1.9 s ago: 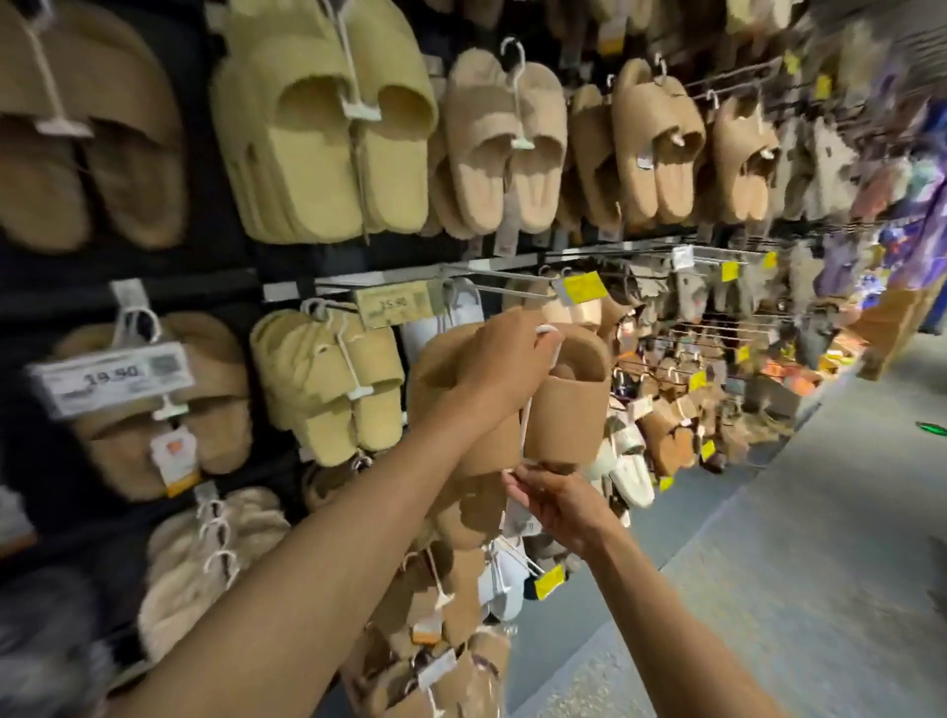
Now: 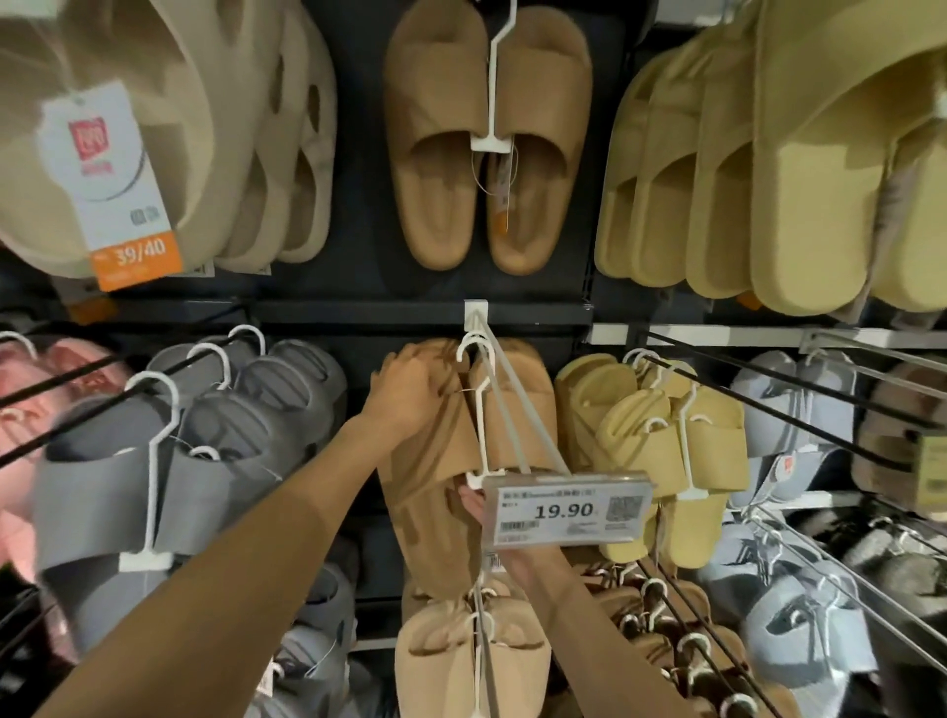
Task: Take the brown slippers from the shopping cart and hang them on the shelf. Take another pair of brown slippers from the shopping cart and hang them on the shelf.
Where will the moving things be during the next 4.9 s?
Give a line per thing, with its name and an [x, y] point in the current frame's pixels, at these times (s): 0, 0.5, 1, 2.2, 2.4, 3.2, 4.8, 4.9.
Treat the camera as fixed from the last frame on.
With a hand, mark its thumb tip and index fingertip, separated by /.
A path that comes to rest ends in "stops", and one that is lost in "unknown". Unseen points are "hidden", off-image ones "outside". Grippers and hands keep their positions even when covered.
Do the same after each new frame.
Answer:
brown slippers on white hanger: [466, 452] [478, 446] [462, 470] stops
left hand: [435, 376]/[447, 344] [444, 381]/[448, 343] [647, 522]/[607, 496] unknown

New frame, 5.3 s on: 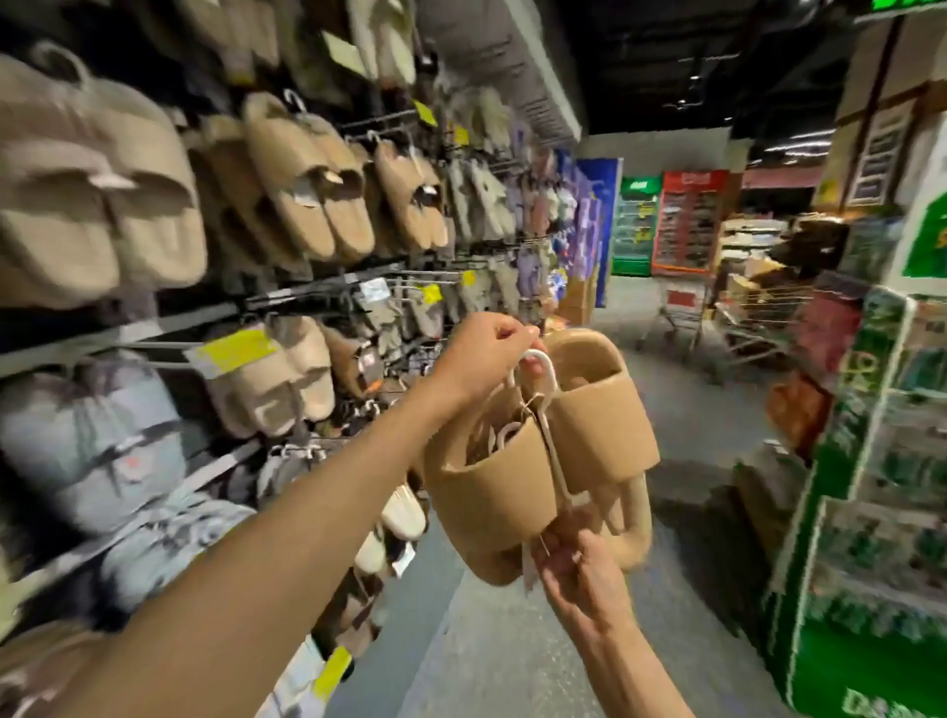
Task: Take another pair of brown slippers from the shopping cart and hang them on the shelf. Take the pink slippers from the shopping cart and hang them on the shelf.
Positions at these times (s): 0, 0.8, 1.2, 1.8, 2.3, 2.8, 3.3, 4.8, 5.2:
brown slippers on white hanger: [545, 452] outside outside outside outside outside outside hidden hidden
left hand: [529, 334]/[542, 364] outside outside outside outside outside outside outside outside
right hand: [563, 521]/[566, 504] outside outside outside outside outside outside outside outside

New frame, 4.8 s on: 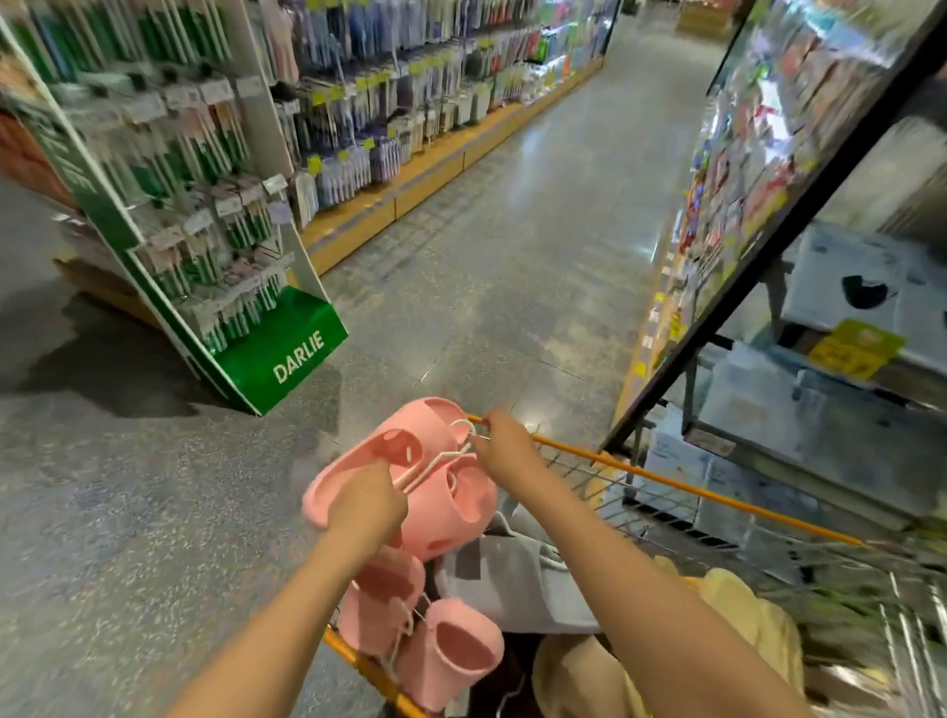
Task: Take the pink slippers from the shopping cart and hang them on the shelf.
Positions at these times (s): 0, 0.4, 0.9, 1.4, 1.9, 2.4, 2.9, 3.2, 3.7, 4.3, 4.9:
pink slippers with side cutouts: [411, 477] [410, 470] [469, 419] [851, 478] hidden hidden hidden hidden hidden hidden hidden
left hand: [395, 489]/[389, 468] [435, 470]/[422, 480] [464, 418]/[451, 431] [827, 480]/[807, 496] unknown
right hand: [473, 433]/[482, 429] [473, 439]/[465, 448] [546, 371]/[541, 383] outside unknown

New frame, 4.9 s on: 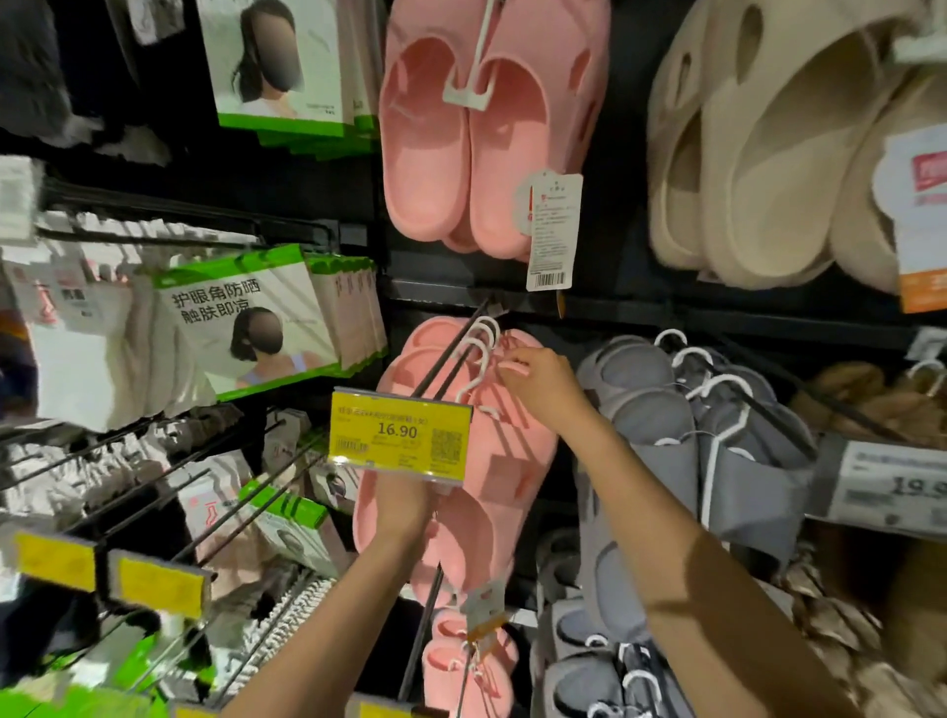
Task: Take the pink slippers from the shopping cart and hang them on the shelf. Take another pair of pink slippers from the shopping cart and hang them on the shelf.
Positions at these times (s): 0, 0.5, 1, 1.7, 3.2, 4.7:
pink slippers with side cutouts: [459, 481] [437, 476] [448, 472] hidden hidden hidden
left hand: [430, 486]/[431, 482] [428, 473]/[428, 482] [574, 556]/[563, 559] unknown
right hand: [501, 367]/[495, 365] [488, 377]/[484, 378] [583, 453]/[605, 419] unknown

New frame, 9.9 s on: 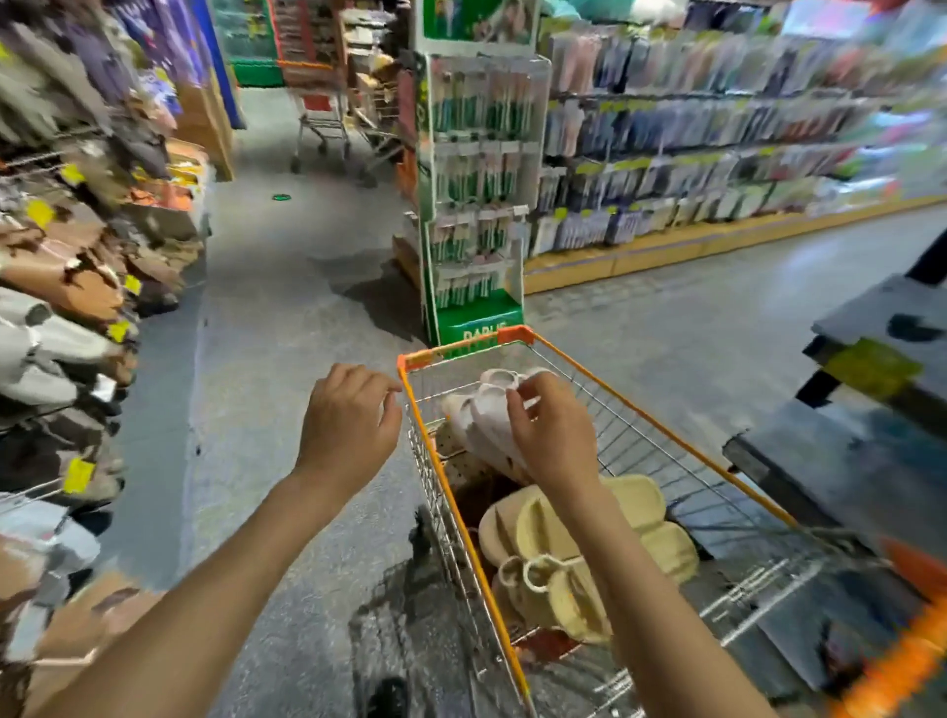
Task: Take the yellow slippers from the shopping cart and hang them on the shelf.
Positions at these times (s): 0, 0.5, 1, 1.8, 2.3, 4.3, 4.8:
yellow slippers on white hanger: [607, 548] [607, 548] [594, 533] [585, 535] [556, 421] outside outside
left hand: [391, 395]/[396, 399] [561, 433]/[560, 446] [579, 512]/[582, 507] [553, 541]/[553, 512] [549, 372]/[573, 356] outside unknown
right hand: [511, 390]/[518, 395] [639, 452]/[638, 465] [615, 522]/[638, 531] [620, 518]/[605, 534] [593, 428]/[579, 434] outside outside

